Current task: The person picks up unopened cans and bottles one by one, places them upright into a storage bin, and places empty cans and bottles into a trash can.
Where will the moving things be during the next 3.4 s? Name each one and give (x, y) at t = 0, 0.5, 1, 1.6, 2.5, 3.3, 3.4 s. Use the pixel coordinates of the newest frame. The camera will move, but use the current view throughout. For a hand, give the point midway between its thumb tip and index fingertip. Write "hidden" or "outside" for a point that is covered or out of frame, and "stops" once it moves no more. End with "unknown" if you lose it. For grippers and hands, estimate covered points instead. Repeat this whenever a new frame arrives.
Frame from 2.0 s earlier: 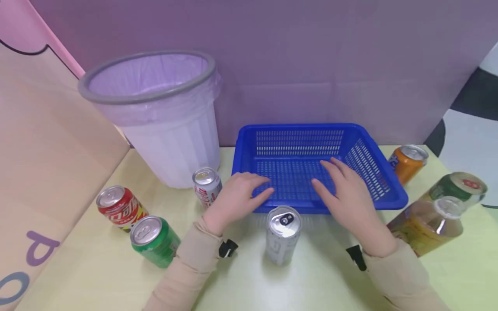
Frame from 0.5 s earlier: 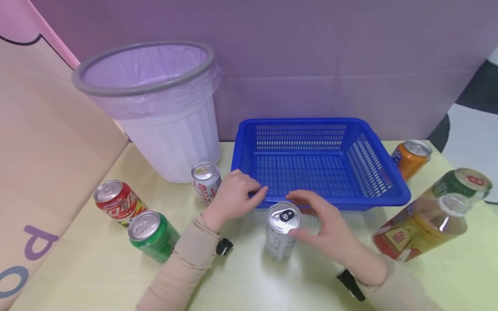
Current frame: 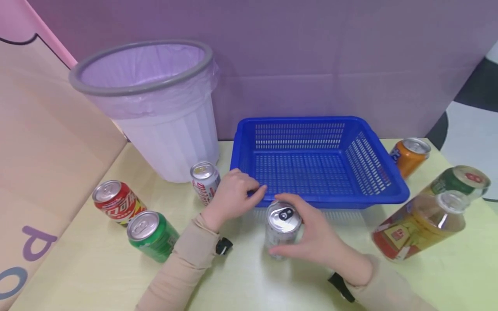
tall silver can with black tab: (282, 230) (282, 230) (283, 231) (287, 228) (308, 196) (316, 153) (317, 149)
right hand: (274, 223) (274, 221) (274, 221) (278, 219) (300, 177) (311, 127) (311, 125)

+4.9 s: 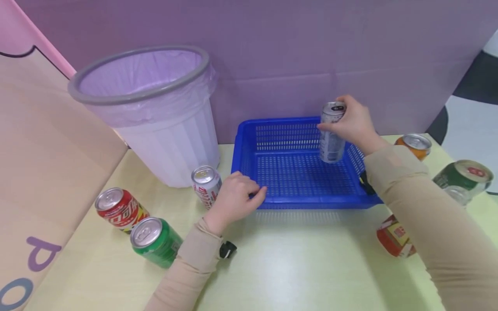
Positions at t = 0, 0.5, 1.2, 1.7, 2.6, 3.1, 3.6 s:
tall silver can with black tab: (332, 133) (335, 140) stops
right hand: (329, 113) (332, 122) (334, 125) (339, 123) (338, 125) (338, 118) (333, 115)

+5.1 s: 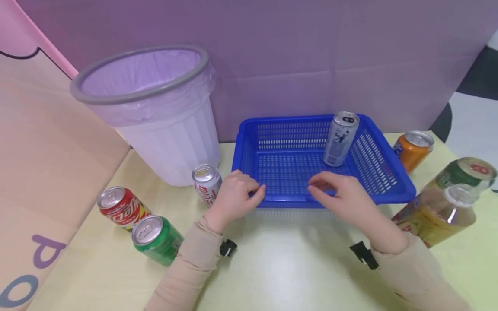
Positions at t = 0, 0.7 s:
right hand: (310, 188) (322, 184)

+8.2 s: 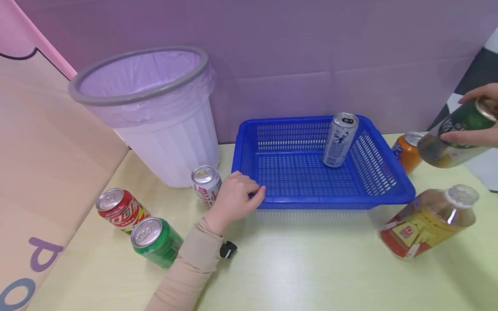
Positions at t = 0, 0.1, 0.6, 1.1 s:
dark green can with gold lid: (458, 133) (452, 131) (407, 131) hidden
right hand: (447, 117) (445, 114) (400, 119) unknown

